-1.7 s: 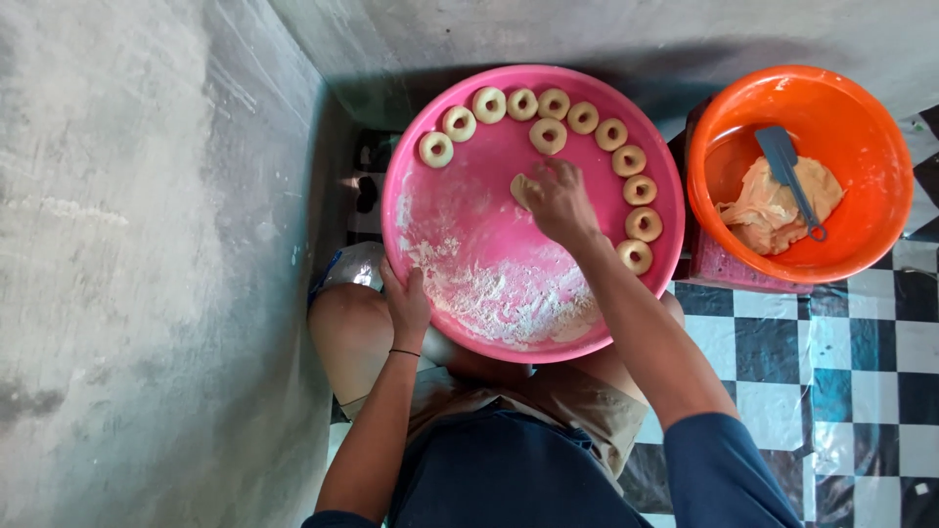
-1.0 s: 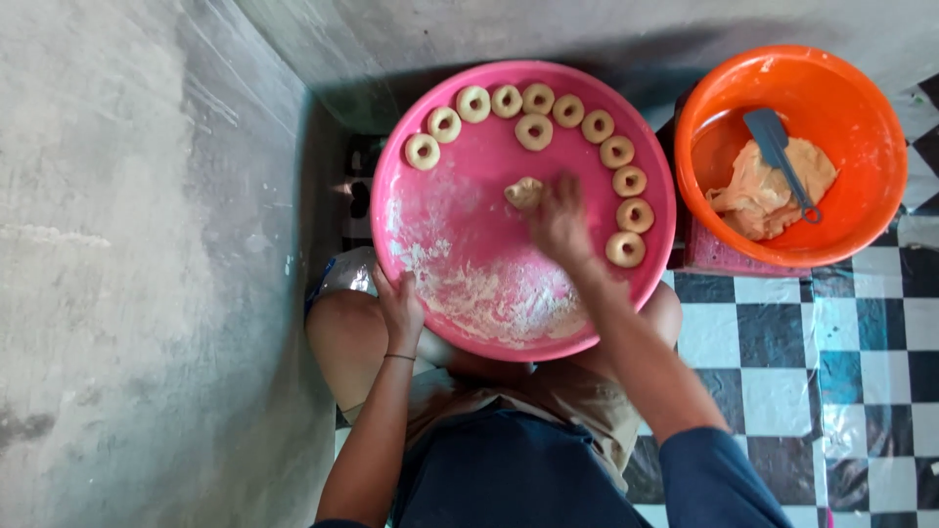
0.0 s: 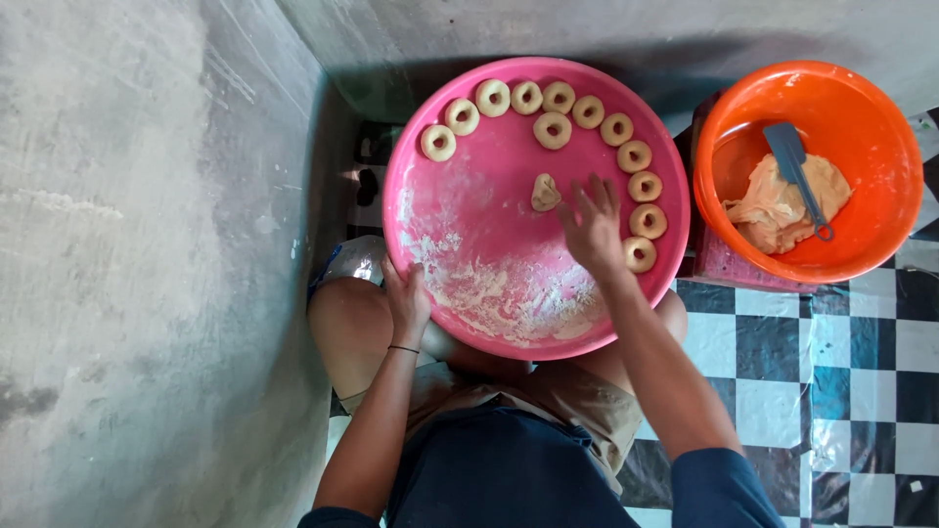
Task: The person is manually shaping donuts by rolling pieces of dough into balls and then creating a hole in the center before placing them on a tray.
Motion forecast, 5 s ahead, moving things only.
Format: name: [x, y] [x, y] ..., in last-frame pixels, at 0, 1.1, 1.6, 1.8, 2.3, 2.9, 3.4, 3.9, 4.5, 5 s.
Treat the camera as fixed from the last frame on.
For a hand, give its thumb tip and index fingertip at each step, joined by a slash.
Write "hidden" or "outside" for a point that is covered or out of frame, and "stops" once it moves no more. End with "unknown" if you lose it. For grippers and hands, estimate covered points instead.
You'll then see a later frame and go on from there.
small piece of dough: [544, 194] [549, 204] [551, 198] [540, 210] [546, 198] [588, 164] [529, 210] [541, 201] [587, 168] [523, 213]
right hand: [556, 204]/[564, 184] [543, 217]/[547, 190] [531, 204]/[533, 177] [523, 216]/[527, 194] [529, 203]/[541, 171] [559, 188]/[568, 157] [521, 219]/[516, 194] [535, 203]/[538, 168] [561, 179]/[573, 149] [516, 228]/[514, 198]

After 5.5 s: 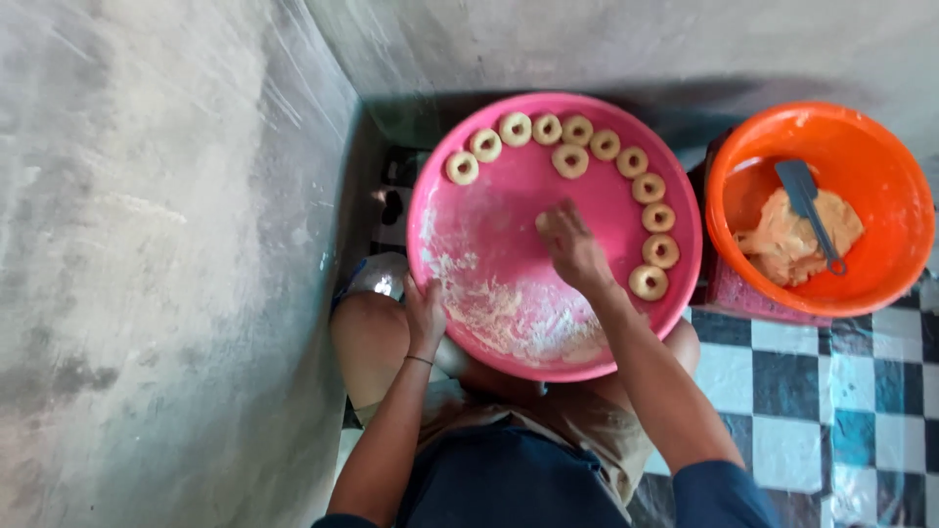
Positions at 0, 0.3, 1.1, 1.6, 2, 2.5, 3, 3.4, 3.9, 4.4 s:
small piece of dough: [549, 223] [533, 236] [545, 237] [556, 225] [545, 234] [565, 220] [613, 179] [556, 214] [598, 200] [548, 243]
right hand: [543, 230]/[552, 196] [527, 243]/[526, 220] [538, 247]/[536, 228] [554, 229]/[569, 194] [545, 232]/[537, 227] [567, 215]/[577, 190] [602, 199]/[595, 173] [562, 210]/[563, 189] [584, 200]/[584, 191] [538, 248]/[530, 234]

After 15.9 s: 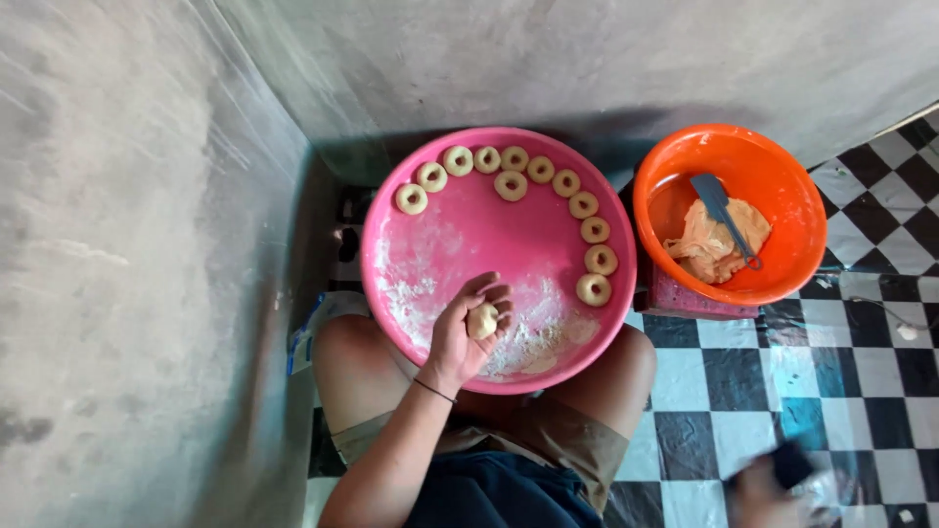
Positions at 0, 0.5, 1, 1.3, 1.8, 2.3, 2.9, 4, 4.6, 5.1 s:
small piece of dough: [481, 320] [487, 301] [501, 297] [505, 310] [503, 301] [499, 304] [510, 303] [498, 302] [507, 305] [513, 310]
left hand: [480, 293]/[493, 273] [486, 267]/[498, 263] [506, 287]/[516, 248] [502, 284]/[517, 248] [511, 317]/[504, 284] [508, 309]/[501, 296] [484, 302]/[484, 291] [508, 298]/[499, 286] [503, 306]/[504, 289] [484, 297]/[492, 285]

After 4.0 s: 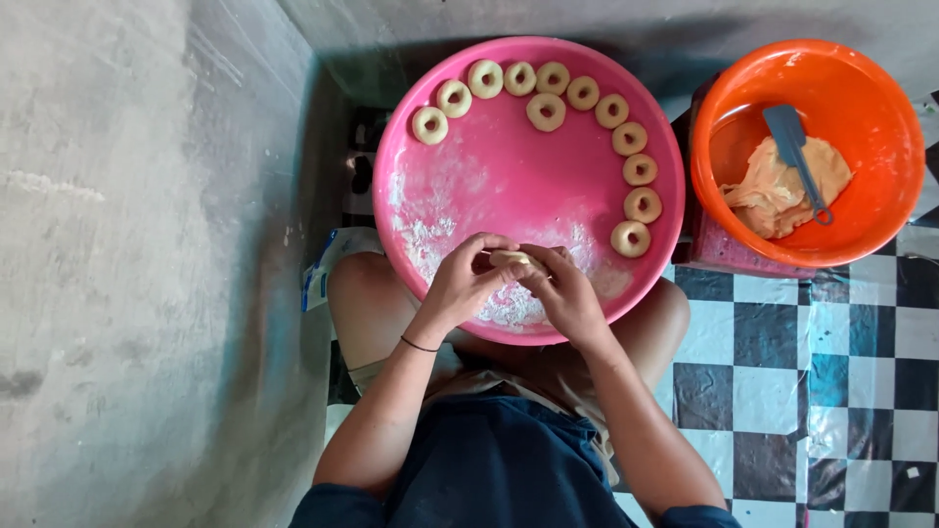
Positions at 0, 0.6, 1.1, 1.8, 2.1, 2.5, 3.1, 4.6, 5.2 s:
small piece of dough: [511, 261] [521, 265] [528, 271] [527, 259] [524, 259] [529, 265] [532, 258] [509, 257] [518, 249]
left hand: [523, 260]/[512, 243] [517, 268]/[518, 247] [496, 256]/[504, 242] [521, 264]/[522, 237] [523, 260]/[521, 242] [528, 276]/[527, 247] [509, 263]/[516, 247] [512, 265]/[512, 246] [480, 242]/[497, 226]
right hand: [526, 266]/[520, 243] [527, 281]/[529, 252] [553, 292]/[549, 262] [524, 275]/[541, 229] [522, 274]/[531, 238] [544, 277]/[541, 245] [554, 283]/[551, 260] [516, 273]/[514, 258] [534, 258]/[540, 227]

